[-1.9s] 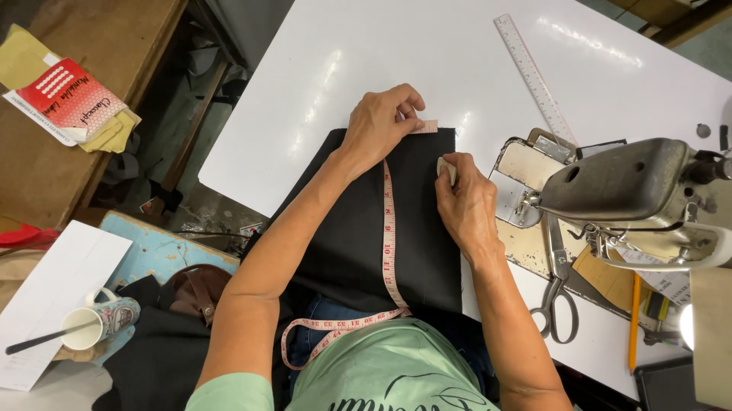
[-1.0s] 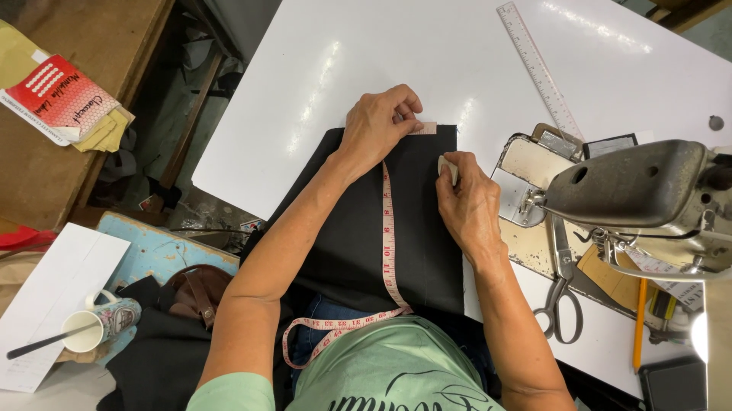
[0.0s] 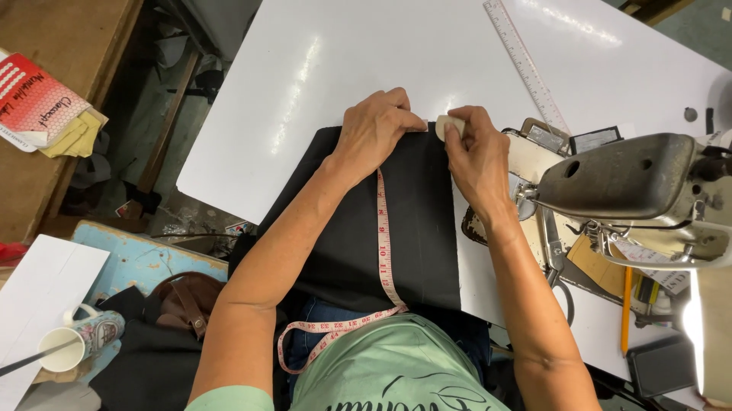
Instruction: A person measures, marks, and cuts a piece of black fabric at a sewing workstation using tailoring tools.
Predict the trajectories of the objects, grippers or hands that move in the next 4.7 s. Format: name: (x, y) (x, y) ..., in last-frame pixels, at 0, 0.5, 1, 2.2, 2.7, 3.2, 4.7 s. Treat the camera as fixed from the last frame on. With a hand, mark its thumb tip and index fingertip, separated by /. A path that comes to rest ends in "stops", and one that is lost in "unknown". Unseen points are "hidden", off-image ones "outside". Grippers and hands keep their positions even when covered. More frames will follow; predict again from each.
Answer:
black fabric piece: (355, 234) (355, 234) (355, 234) (355, 234) (388, 187) (368, 172) hidden
pink measuring tape: (385, 268) (383, 266) (385, 272) (375, 340) hidden hidden (414, 350)
white tailor's chalk: (447, 127) (437, 126) (434, 108) outside hidden hidden (466, 324)
left hand: (407, 122)/(419, 131) (413, 116)/(417, 134) (414, 117)/(414, 135) (424, 162)/(435, 151) (414, 142)/(439, 66) (418, 137)/(413, 49) unknown
right hand: (454, 130)/(450, 119) (439, 127)/(438, 118) (437, 108)/(437, 98) outside unknown

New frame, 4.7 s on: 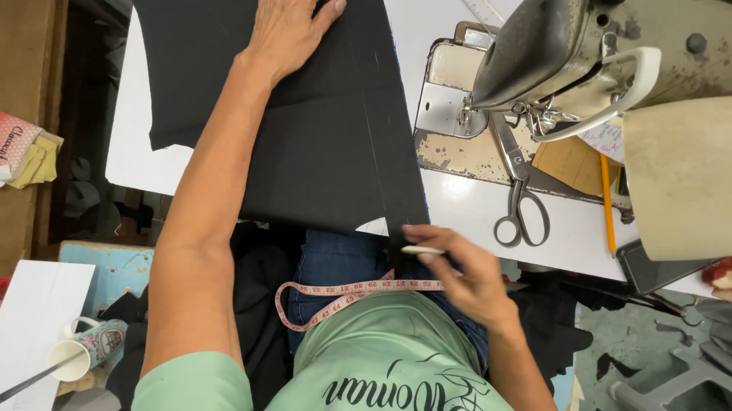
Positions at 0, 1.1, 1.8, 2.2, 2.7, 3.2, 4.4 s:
pink measuring tape: (372, 287) (441, 275) (430, 263) (423, 267) (356, 285) stops
white tailor's chalk: (422, 250) hidden (472, 339) (440, 330) (446, 321) (442, 320) (440, 317)
right hand: (425, 256)/(420, 251) (460, 280)/(470, 274) (436, 304)/(443, 300) (405, 295)/(408, 290) (414, 282)/(416, 280) (411, 283)/(413, 281) (408, 282)/(410, 281)

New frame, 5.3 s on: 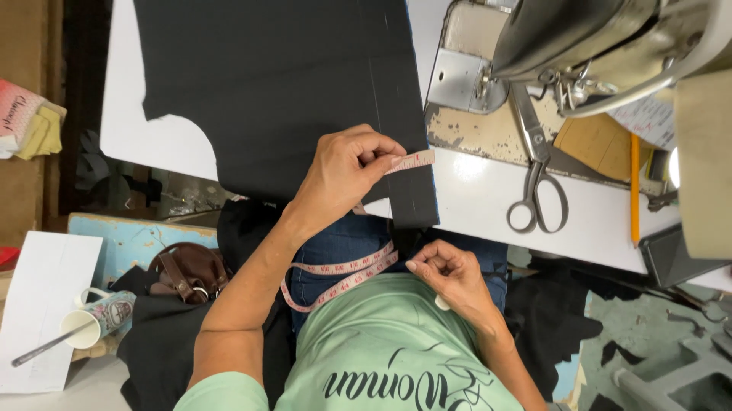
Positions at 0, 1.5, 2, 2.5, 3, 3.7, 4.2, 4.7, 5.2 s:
pink measuring tape: (352, 267) (350, 191) (349, 186) (350, 191) (350, 197) (342, 187) (340, 166) stops
white tailor's chalk: (443, 303) (442, 287) (443, 284) (442, 284) (458, 280) (456, 259) stops
left hand: (395, 159)/(402, 154) (381, 80)/(386, 83) (380, 79)/(387, 85) (381, 81)/(386, 85) (380, 82)/(386, 82) (363, 12)/(373, 8) outside outside outside
right hand: (411, 264)/(414, 263) (410, 249)/(414, 257) (410, 248)/(412, 256) (410, 248)/(413, 255) (433, 244)/(432, 252) (446, 242)/(435, 244) (449, 241)/(446, 254) (448, 246)/(451, 259) (449, 246)/(453, 265)

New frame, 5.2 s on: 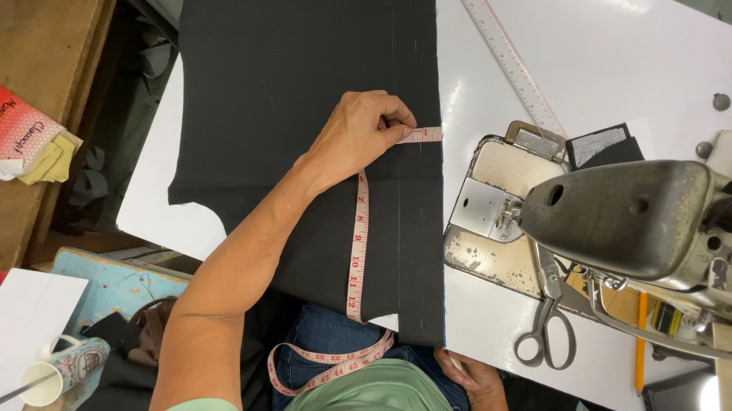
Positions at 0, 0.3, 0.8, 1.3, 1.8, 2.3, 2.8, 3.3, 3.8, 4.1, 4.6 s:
pink measuring tape: (356, 277) (356, 277) (355, 281) (354, 286) (354, 287) (354, 288) (362, 293) (364, 292) (359, 289) stops
right hand: (447, 346)/(448, 365) (445, 346)/(448, 366) (444, 346)/(451, 365) (442, 344)/(448, 361) (443, 344)/(448, 355) (442, 344)/(448, 356) (442, 333)/(445, 342) (440, 336)/(444, 327) (441, 333)/(447, 348) stops

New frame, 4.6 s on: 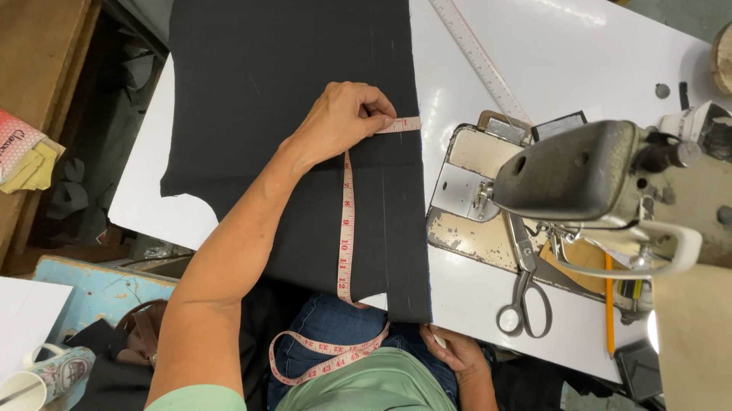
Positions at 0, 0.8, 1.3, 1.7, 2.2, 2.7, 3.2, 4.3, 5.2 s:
black fabric piece: (284, 120) (284, 120) (284, 120) (284, 120) (298, 196) (297, 201) (302, 209) (302, 214) (308, 211)
pink measuring tape: (344, 268) (360, 347) (325, 358) (335, 369) stops
white tailor's chalk: (439, 340) (555, 332) (575, 287) stops
large metal scissors: (525, 268) (525, 268) (525, 268) (525, 268) (527, 273) (490, 355) (463, 407) (450, 390) (448, 383)
left hand: (389, 120)/(393, 123) (323, 372)/(325, 372) outside (387, 264)/(386, 198) (408, 297)/(409, 289) (400, 294)/(412, 310) (425, 326)/(422, 320) (415, 315)/(429, 325) (421, 317)/(431, 326)
right hand: (427, 323)/(433, 338) (546, 333)/(542, 319) (567, 279)/(570, 264) (523, 311)/(535, 299) (525, 332)/(530, 315) outside outside outside outside

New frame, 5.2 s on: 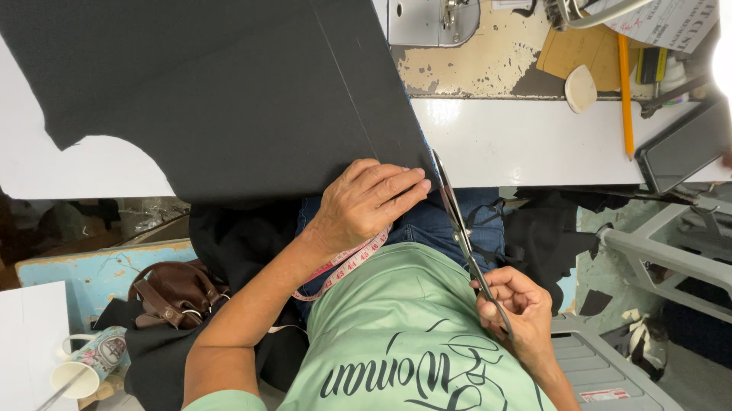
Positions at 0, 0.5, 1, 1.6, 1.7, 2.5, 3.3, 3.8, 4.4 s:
black fabric piece: (229, 94) (221, 88) (222, 84) (217, 74) (216, 72) (211, 74) (209, 63) (206, 61) (205, 92)
large metal scissors: (462, 240) (458, 231) (457, 226) (451, 210) (451, 210) (448, 194) (444, 183) (441, 183) (445, 206)
left hand: (413, 180)/(426, 184) (416, 183)/(426, 185) (414, 182)/(427, 184) (417, 185)/(426, 185) (414, 184)/(426, 184) (419, 189)/(426, 188) (420, 193)/(426, 191) (424, 198)/(425, 192) (362, 144)/(314, 54)
right hand: (482, 304)/(477, 286) (473, 291)/(470, 275) (478, 287)/(471, 273) (464, 274)/(463, 261) (467, 273)/(463, 260) (464, 256)/(462, 242) (461, 241)/(455, 229) (452, 240)/(452, 230) (468, 263)/(462, 251)

